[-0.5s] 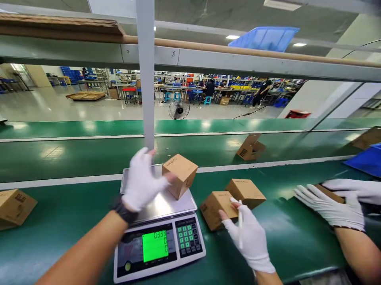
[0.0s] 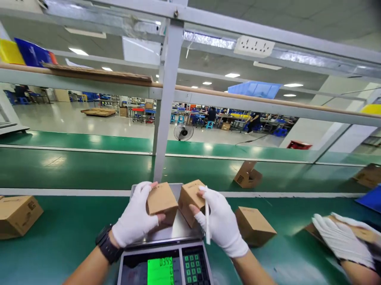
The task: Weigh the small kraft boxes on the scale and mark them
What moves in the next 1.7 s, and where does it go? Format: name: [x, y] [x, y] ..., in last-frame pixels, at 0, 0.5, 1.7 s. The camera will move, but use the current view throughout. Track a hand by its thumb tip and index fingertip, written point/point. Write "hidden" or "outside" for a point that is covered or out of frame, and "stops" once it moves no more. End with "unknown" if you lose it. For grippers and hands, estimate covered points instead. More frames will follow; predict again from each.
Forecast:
white marker pen: [207, 219] [172, 180] [174, 181]
left hand: [161, 214]/[156, 184] [158, 223]/[150, 190] [159, 223]/[151, 190]
right hand: [197, 206]/[203, 193] [156, 185]/[159, 201] [159, 185]/[161, 198]

